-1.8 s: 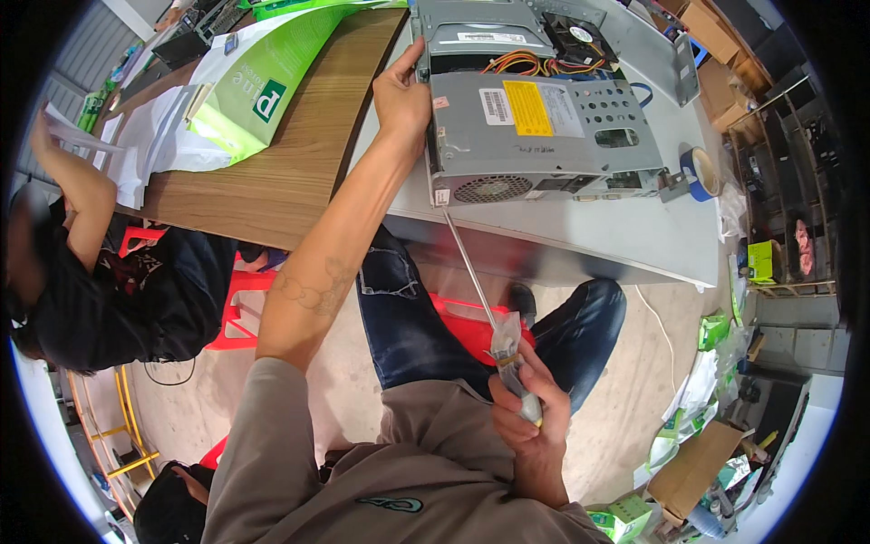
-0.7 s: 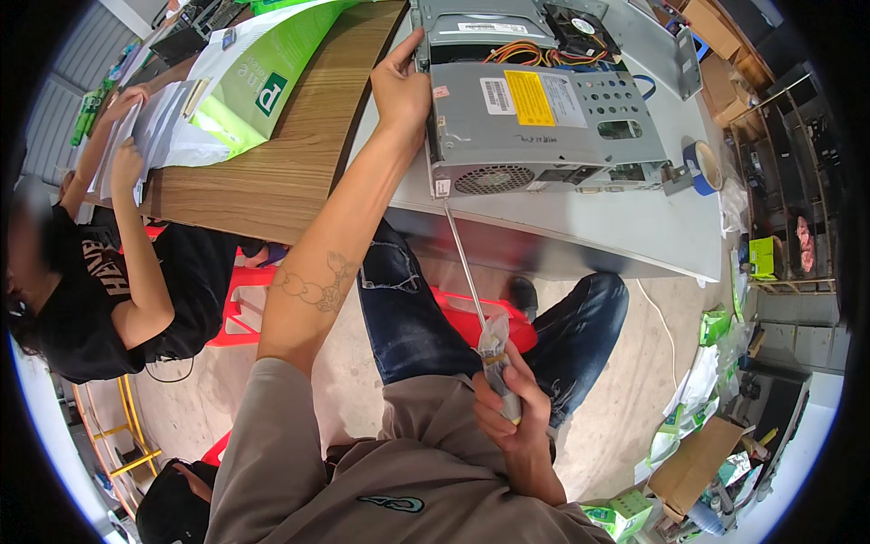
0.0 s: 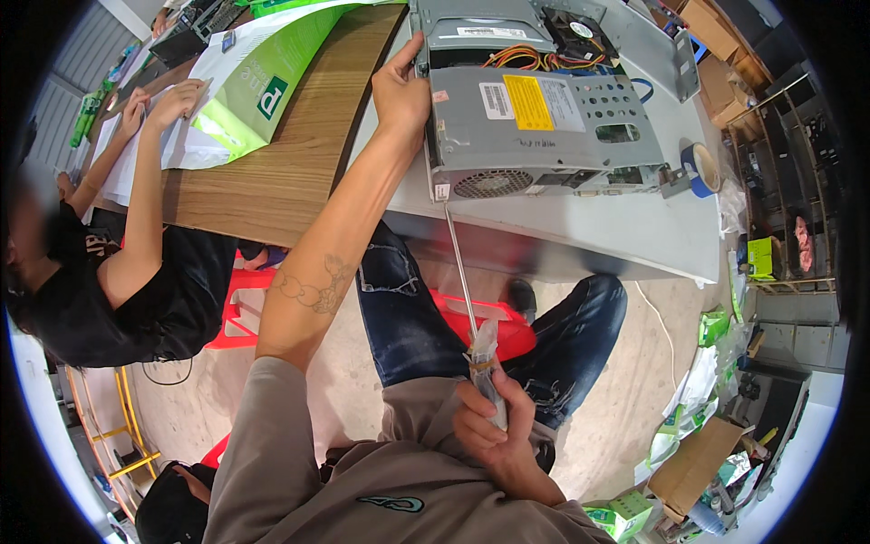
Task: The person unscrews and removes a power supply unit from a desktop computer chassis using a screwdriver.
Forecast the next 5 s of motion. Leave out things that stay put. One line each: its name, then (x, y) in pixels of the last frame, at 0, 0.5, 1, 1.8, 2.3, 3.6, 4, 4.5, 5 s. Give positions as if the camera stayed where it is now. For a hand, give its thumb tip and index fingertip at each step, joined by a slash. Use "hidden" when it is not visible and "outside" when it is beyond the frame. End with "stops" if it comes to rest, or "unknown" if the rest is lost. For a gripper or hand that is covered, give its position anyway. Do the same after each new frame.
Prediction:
long screwdriver with plastic-wrapped handle: (478, 343) (491, 340) (467, 335) (475, 339) (462, 332) (469, 325) (473, 318) (489, 361) (504, 366)
open gray desktop computer chassis: (534, 79) (533, 79) (535, 81) (538, 81) (539, 82) (538, 81) (543, 82) (542, 94) (529, 112)
left hand: (432, 85)/(425, 38) (433, 86)/(422, 40) (432, 85)/(423, 40) (433, 89)/(425, 44) (431, 89)/(424, 45) (431, 81)/(433, 39) (435, 81)/(437, 41) (431, 100)/(427, 54) (418, 98)/(401, 58)
right hand: (507, 372)/(483, 342) (515, 369)/(494, 338) (461, 375)/(474, 338) (500, 362)/(474, 316) (454, 363)/(466, 317) (457, 361)/(470, 312) (459, 357)/(479, 305) (495, 393)/(490, 330) (545, 387)/(495, 369)

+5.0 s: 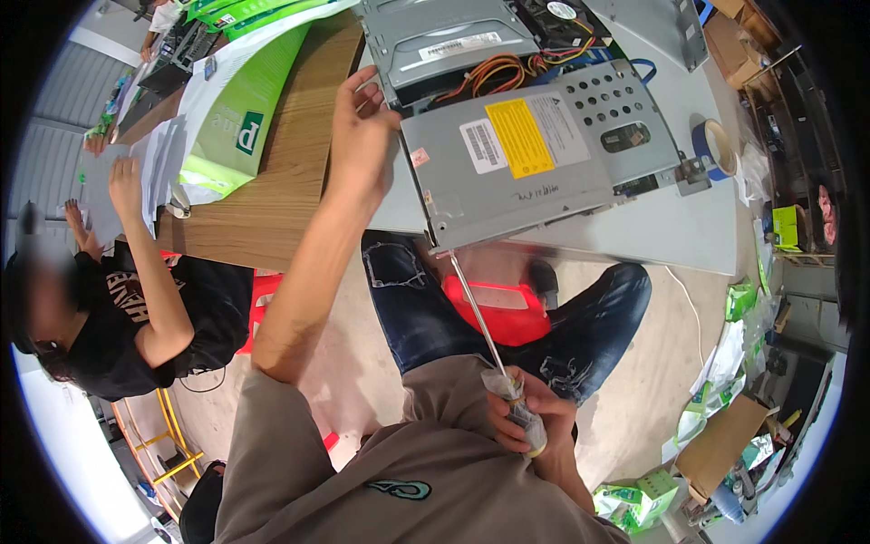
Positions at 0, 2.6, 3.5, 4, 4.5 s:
open gray desktop computer chassis: (517, 99) (517, 100) (509, 82) (512, 95) (512, 95)
left hand: (388, 109)/(367, 68) outside (343, 4)/(354, 6) (481, 308)/(474, 290) (481, 292)/(487, 282)
right hand: (542, 395)/(495, 375) (497, 409)/(523, 378) (517, 423)/(540, 393) (511, 413)/(531, 405) (500, 418)/(530, 380)

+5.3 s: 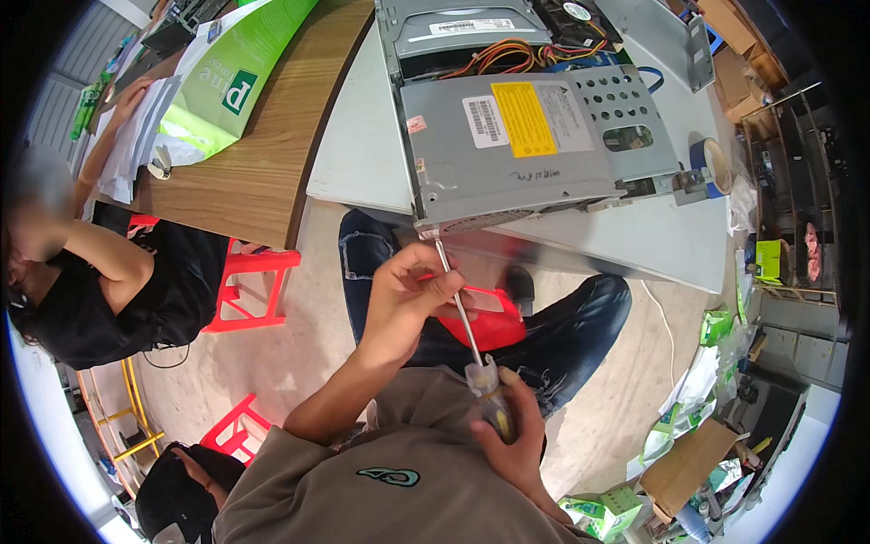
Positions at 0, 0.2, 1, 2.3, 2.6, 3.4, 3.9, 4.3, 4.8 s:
long screwdriver with plastic-wrapped handle: (478, 362) (478, 366) (480, 358) (467, 361) (475, 363) (538, 342) (551, 340) (556, 342) (477, 283)
left hand: (451, 274)/(457, 265) (446, 269)/(454, 261) (452, 269)/(457, 257) (423, 243)/(450, 243) (430, 240)/(450, 246) (429, 242)/(448, 246) (391, 237)/(405, 242) (361, 245)/(373, 247) (291, 186)/(283, 174)
right hand: (473, 419)/(507, 371) (503, 425)/(477, 377) (474, 407)/(480, 354) (474, 414)/(474, 366) (475, 407)/(473, 380) (532, 385)/(529, 362) (548, 381)/(547, 354) (550, 382)/(552, 353) (483, 299)/(480, 276)

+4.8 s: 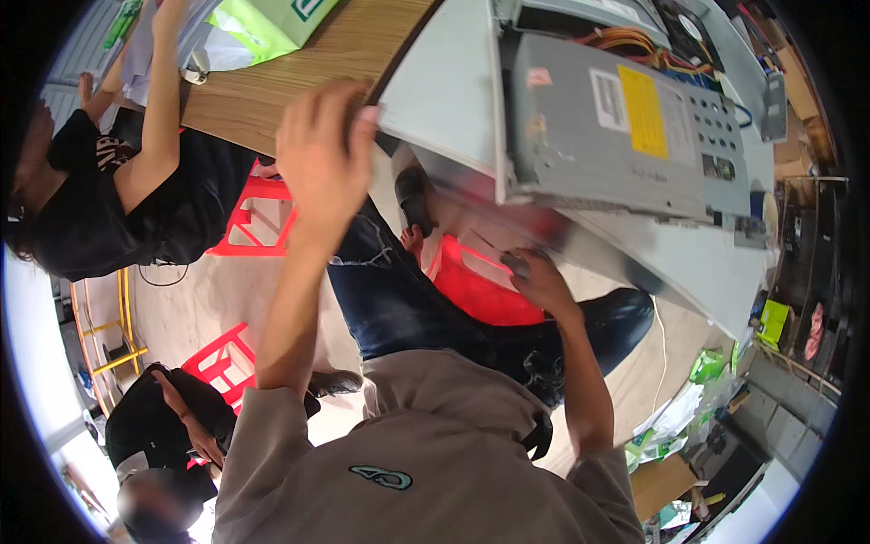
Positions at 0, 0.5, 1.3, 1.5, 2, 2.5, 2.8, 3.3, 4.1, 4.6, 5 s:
long screwdriver with plastic-wrapped handle: (511, 261) (508, 261) (504, 260) (503, 260) (638, 394) (788, 359) (772, 343) (627, 382) (591, 349) stops
small metal screw: hidden hidden hidden hidden (570, 298) (791, 245) hidden hidden hidden hidden hidden
left hand: (356, 110)/(350, 94) (381, 114)/(364, 93) (382, 115)/(367, 95) (377, 112)/(365, 94) (474, 252)/(476, 245) (513, 279)/(518, 277) (501, 276)/(506, 276) (584, 320)/(601, 311) (604, 287)/(614, 254) stops
right hand: (513, 278)/(515, 254) (461, 243)/(463, 235) (473, 244)/(474, 231) (502, 268)/(503, 250) (668, 455)/(677, 422) (776, 426)/(785, 398) (769, 389)/(778, 371) (654, 450)/(661, 411) (581, 413)/(589, 366) (593, 415)/(580, 364) (590, 411)/(580, 362)

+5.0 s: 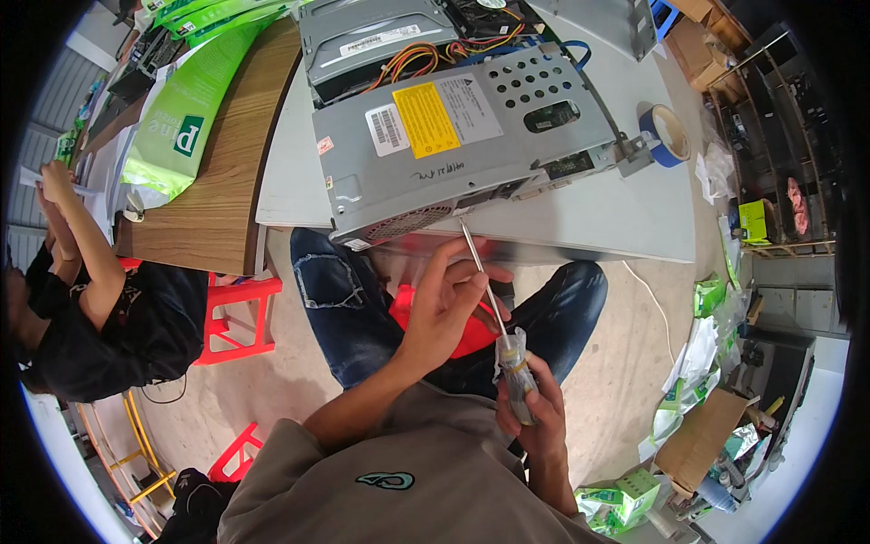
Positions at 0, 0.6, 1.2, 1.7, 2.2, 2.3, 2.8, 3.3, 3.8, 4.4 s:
left hand: (481, 279)/(481, 243) (484, 278)/(475, 241) (483, 278)/(468, 241) (480, 279)/(467, 241) (483, 280)/(467, 241) (482, 280)/(466, 241) (482, 276)/(486, 251) (488, 273)/(490, 250) (465, 349)/(467, 314) (446, 108)/(419, 71)
right hand: (537, 393)/(517, 352) (543, 381)/(511, 384) (541, 382)/(503, 369) (537, 387)/(502, 358) (537, 383)/(499, 358) (539, 382)/(499, 358) (545, 399)/(513, 363) (552, 382)/(513, 356) (543, 382)/(511, 354) (543, 380)/(519, 357)

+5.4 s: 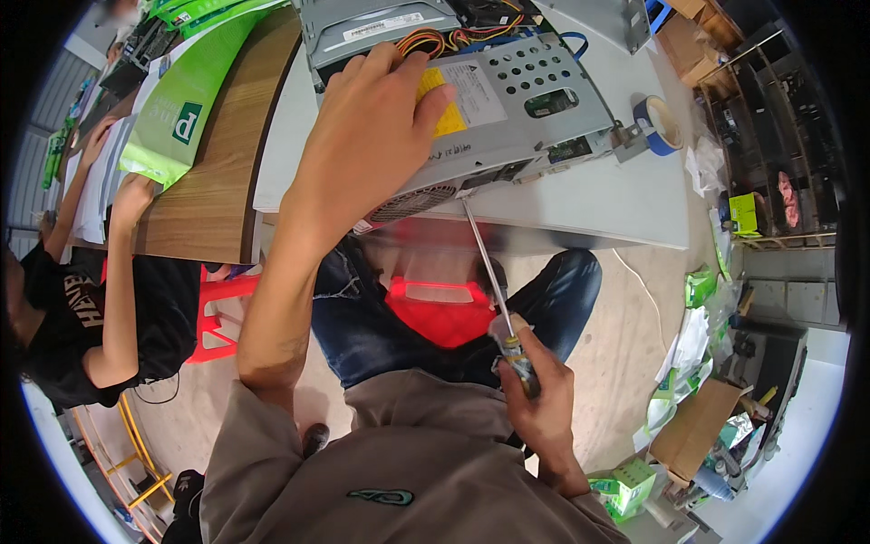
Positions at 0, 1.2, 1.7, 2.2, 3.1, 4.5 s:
left hand: (445, 90)/(423, 62) (495, 272)/(499, 269) (501, 268)/(502, 259) (487, 249)/(494, 249) (484, 253)/(490, 239) (485, 246)/(496, 228)
right hand: (514, 371)/(517, 322) (550, 384)/(518, 350) (524, 392)/(561, 346) (514, 387)/(544, 356) (572, 379)/(528, 350) (565, 379)/(543, 341)

